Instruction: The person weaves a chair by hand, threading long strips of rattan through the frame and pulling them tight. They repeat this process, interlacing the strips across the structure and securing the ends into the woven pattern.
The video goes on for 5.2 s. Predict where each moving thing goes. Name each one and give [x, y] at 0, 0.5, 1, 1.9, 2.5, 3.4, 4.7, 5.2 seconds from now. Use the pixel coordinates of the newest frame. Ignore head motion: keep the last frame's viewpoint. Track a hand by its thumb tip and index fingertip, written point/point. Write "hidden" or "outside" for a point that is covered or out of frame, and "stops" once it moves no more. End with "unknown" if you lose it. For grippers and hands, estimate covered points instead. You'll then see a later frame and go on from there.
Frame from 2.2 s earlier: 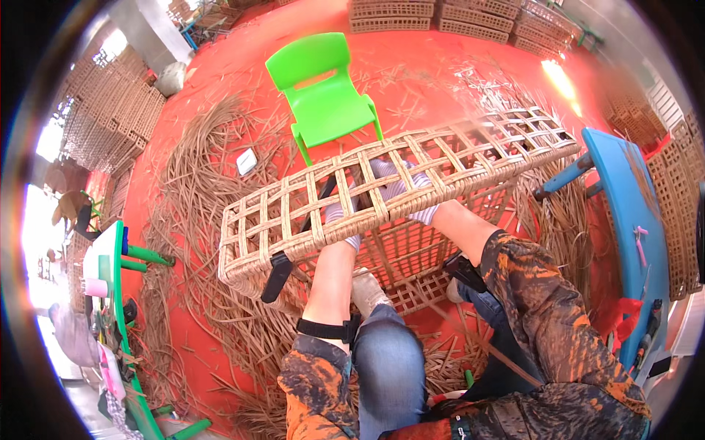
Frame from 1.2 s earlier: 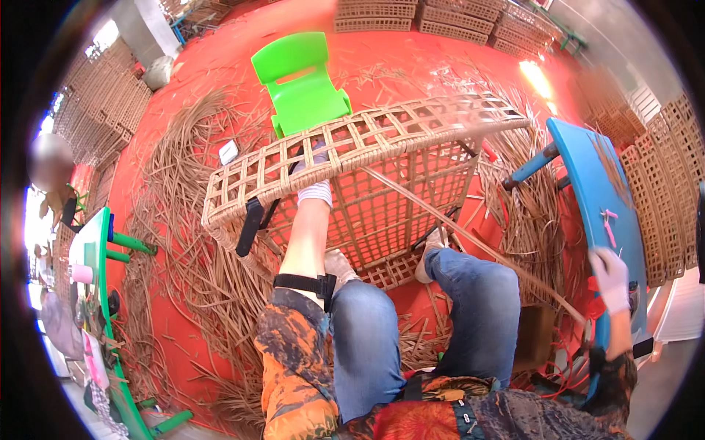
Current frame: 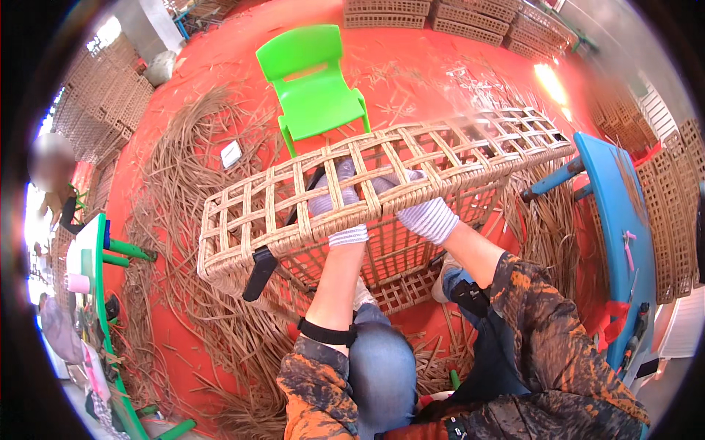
long rattan strip: hidden [347, 226] [337, 228] hidden hidden [384, 325] [417, 263] [345, 249]
left hand: [352, 173]/[349, 169] [360, 184]/[352, 176] [350, 187]/[350, 176] [335, 176]/[338, 168] [343, 169]/[345, 165] [327, 180]/[309, 173] [320, 175]/[323, 177] [326, 177]/[332, 179]
right hand: [384, 194]/[370, 182] [361, 242]/[359, 233] [350, 249]/[352, 237] [358, 184]/[352, 168] [358, 188]/[353, 174] [488, 384]/[501, 371] [522, 249]/[519, 238] [353, 180]/[334, 169]

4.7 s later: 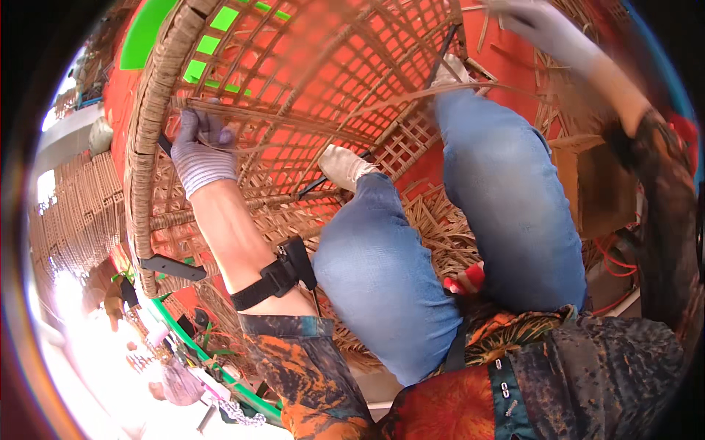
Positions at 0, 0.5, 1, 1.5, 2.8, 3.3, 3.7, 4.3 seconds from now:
long rattan strip: [369, 110] [264, 152] [292, 113] [363, 61] [404, 103] [354, 124] [333, 122] [339, 135]
left hand: [184, 115]/[187, 114] [198, 107]/[207, 102] [198, 83]/[202, 96] [198, 114]/[195, 108] [214, 113]/[216, 117] [188, 123]/[201, 113] [198, 109]/[204, 104] [215, 105]/[218, 111]
right hand: [511, 32]/[499, 19] [197, 95]/[183, 102] [396, 121]/[401, 110] [590, 131]/[606, 141] [608, 178]/[613, 182] [543, 83]/[537, 68] [225, 71]/[231, 73] [303, 95]/[315, 86]

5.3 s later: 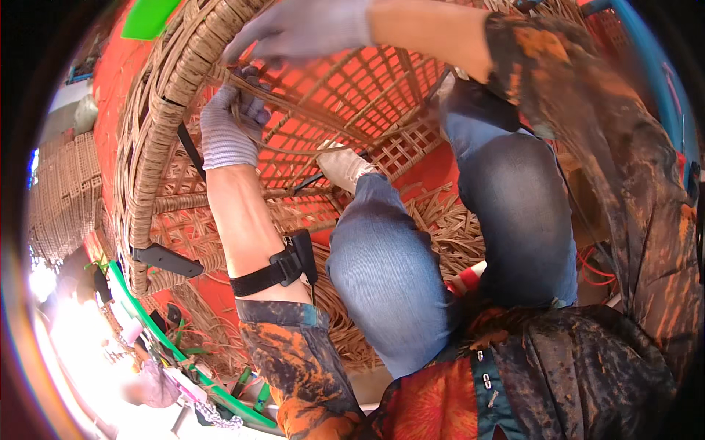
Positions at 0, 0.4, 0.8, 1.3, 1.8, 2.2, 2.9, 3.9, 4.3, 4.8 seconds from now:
long rattan strip: [297, 152] [293, 64] [517, 114] [368, 114] [334, 132] [411, 69] [371, 146] [523, 105] [426, 121] [372, 129]
left hand: [235, 78]/[249, 69] [243, 82]/[246, 85] [255, 73]/[238, 78] [232, 90]/[239, 90] [238, 90]/[246, 85] [274, 52]/[256, 72] [256, 86]/[259, 79] [281, 70]/[267, 76] [255, 90]/[257, 83] [269, 86]/[276, 91]
right hand: [259, 52]/[242, 52] [367, 75]/[362, 62] [617, 180]/[621, 188] [372, 42]/[356, 31] [249, 75]/[232, 69] [528, 110]/[534, 108] [428, 47]/[415, 35] [597, 142]/[602, 141] [566, 100]/[563, 81] [269, 81]/[261, 82]

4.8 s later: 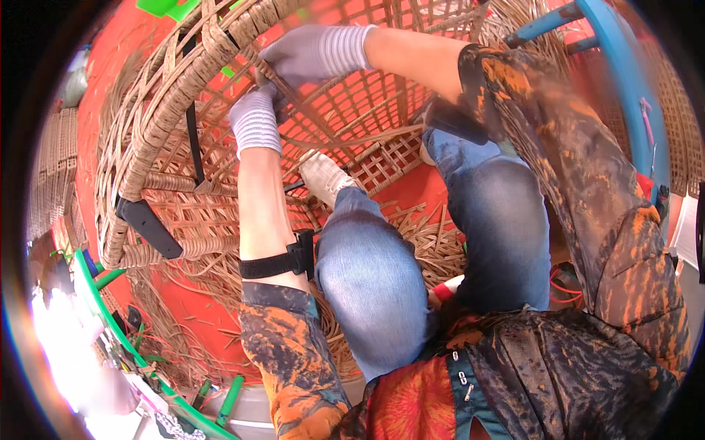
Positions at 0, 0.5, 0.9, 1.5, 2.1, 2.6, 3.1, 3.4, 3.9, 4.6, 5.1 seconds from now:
long rattan strip: [363, 140] [442, 111] [447, 134] [348, 154] [298, 67] [396, 89] [488, 183] [532, 183] [410, 150] [367, 135] [487, 140]
left hand: [271, 83]/[276, 90] [312, 59]/[285, 74] [270, 84]/[271, 73] [275, 77]/[280, 86] [277, 74]/[269, 74] [287, 64]/[272, 68] [300, 51]/[277, 68] [278, 88]/[268, 80] [270, 91]/[272, 79] [286, 80]/[290, 92] [306, 81]/[287, 84]
right hand: [278, 76]/[267, 77] [535, 165]/[538, 156] [594, 194]/[594, 179] [278, 82]/[268, 74] [322, 81]/[327, 71] [480, 136]/[483, 128] [573, 279]/[596, 266] [637, 269]/[645, 269] [542, 117]/[542, 107] [296, 89]/[294, 71] [562, 216]/[574, 202]

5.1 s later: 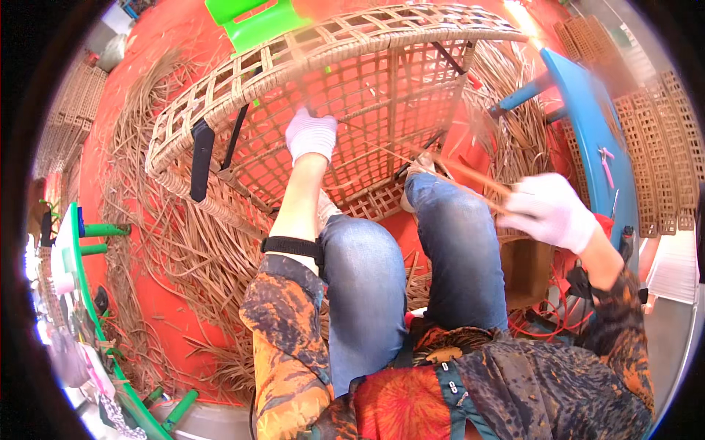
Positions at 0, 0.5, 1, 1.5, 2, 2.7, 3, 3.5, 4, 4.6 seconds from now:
long rattan strip: [452, 170] [399, 160] [350, 157] [389, 167] [487, 186] [369, 163] [361, 169] [365, 164] [444, 163] [388, 164]
left hand: [329, 116]/[313, 115] [304, 119]/[307, 113] [308, 125]/[308, 128] [315, 117]/[302, 116] [324, 123]/[316, 118] [305, 123]/[310, 116] [301, 123]/[303, 123] [303, 126]/[302, 122] [331, 125]/[313, 127] [308, 131]/[313, 123]
right hand: [508, 221]/[518, 213] [554, 225]/[556, 220] [320, 116]/[310, 114] [407, 151]/[411, 147] [554, 260]/[555, 259] [345, 105]/[336, 98] [315, 121]/[305, 120] [337, 129]/[335, 123] [552, 212]/[555, 209] [543, 199]/[544, 188]

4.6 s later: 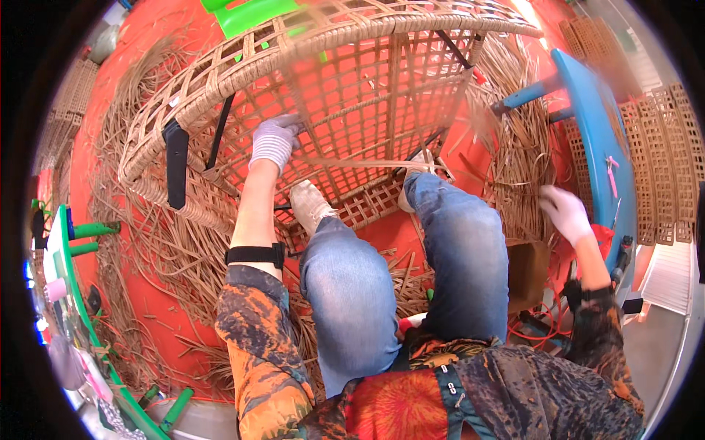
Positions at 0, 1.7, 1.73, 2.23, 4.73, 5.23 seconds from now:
long rattan strip: [380, 164] [390, 144] [378, 175] [431, 191] [315, 130] [299, 131]
left hand: [294, 128]/[299, 118] [327, 120]/[315, 134] [323, 125]/[311, 138] [300, 146]/[307, 145] [299, 135]/[302, 133] [291, 145]/[301, 145]
right hand: [543, 205]/[544, 193] [432, 202]/[441, 193] [440, 220]/[450, 211] [561, 228]/[568, 226] [316, 120]/[321, 114] [321, 135]/[316, 135]

